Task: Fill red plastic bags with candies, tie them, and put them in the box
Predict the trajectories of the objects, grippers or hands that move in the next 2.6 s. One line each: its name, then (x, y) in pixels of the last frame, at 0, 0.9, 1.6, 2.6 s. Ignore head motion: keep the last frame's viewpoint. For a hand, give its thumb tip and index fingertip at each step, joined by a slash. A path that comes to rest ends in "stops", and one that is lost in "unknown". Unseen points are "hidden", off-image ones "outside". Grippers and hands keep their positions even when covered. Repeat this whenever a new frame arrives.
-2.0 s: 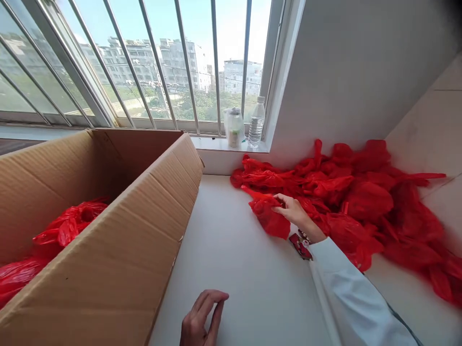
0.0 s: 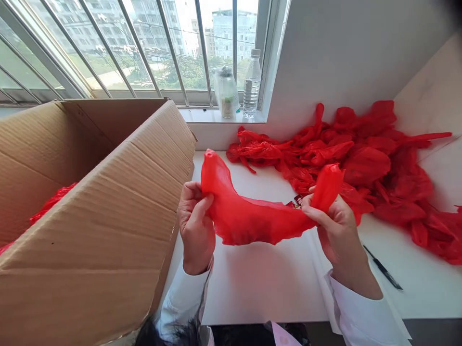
red plastic bag: (256, 220) (255, 227) (267, 232) (251, 245)
left hand: (213, 194)/(210, 191) (230, 232)/(243, 213) (255, 234)/(257, 241) (243, 245)/(237, 253)
right hand: (305, 206)/(311, 197) (283, 224)/(278, 218) (265, 254)/(258, 235) (264, 244)/(275, 254)

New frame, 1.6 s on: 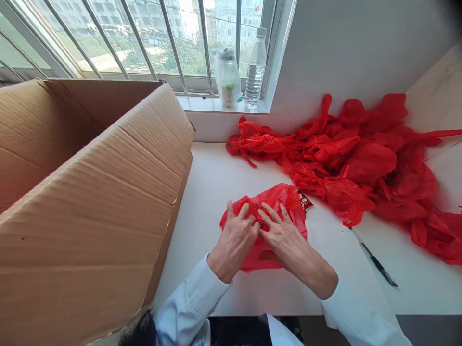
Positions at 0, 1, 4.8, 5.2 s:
red plastic bag: (264, 227) (247, 240) (250, 234) (246, 240)
left hand: (252, 229)/(254, 236) (240, 240)/(233, 248) (249, 244)/(243, 235) (230, 246)/(238, 243)
right hand: (262, 249)/(255, 230) (261, 239)/(272, 250) unknown

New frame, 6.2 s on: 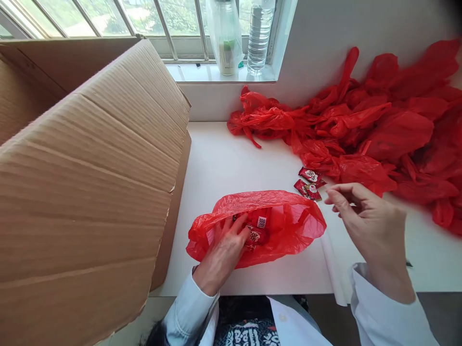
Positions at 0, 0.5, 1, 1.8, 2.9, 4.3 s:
red plastic bag: (258, 228) (246, 226) (252, 223) (252, 223) (299, 243) (287, 260)
left hand: (244, 239)/(248, 246) (219, 226)/(234, 224) (240, 222)/(245, 221) (212, 224)/(214, 203) (225, 224)/(163, 161) (281, 215)/(289, 214)
right hand: (327, 195)/(324, 196) (263, 235)/(253, 233) (283, 234)/(269, 238) (313, 213)/(298, 215) (377, 195)/(362, 215) (292, 212)/(278, 204)

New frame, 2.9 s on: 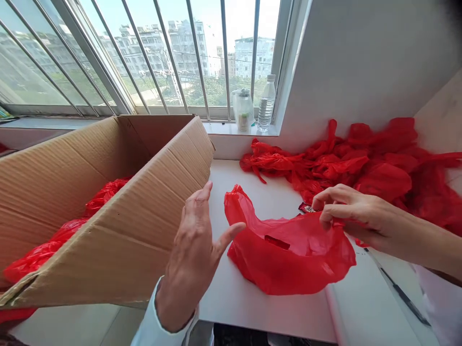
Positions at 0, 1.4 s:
red plastic bag: (289, 253) (275, 253)
left hand: (238, 220)/(210, 184) (271, 221)/(280, 227)
right hand: (338, 219)/(331, 233) (279, 221)/(271, 217)

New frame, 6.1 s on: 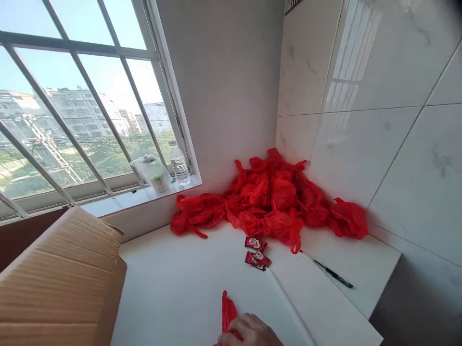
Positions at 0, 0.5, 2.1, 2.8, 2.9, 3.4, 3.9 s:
red plastic bag: (230, 319) outside (224, 339) (214, 345) outside outside outside
right hand: outside (253, 316)/(250, 326) outside outside outside outside/(222, 343) outside

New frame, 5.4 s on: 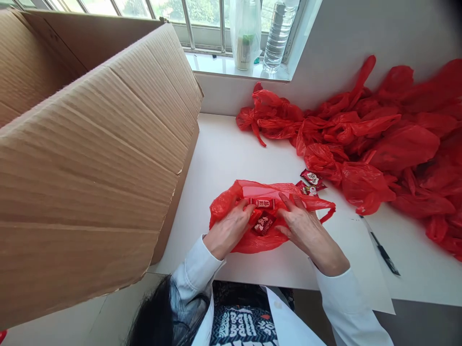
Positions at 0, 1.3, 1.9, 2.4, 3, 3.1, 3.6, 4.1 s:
red plastic bag: (258, 216) (263, 227) (279, 224) (289, 284) (267, 248) (239, 267) (257, 270) (246, 240)
left hand: (250, 219)/(257, 214) (223, 229)/(223, 237) (220, 250)/(197, 158) unknown
right hand: (278, 222)/(277, 216) (345, 226)/(343, 222) (367, 189)/(373, 184) (290, 233)/(276, 205) (294, 223)/(293, 226) (270, 299)/(256, 311) (250, 231)/(229, 214) (292, 200)/(276, 201)

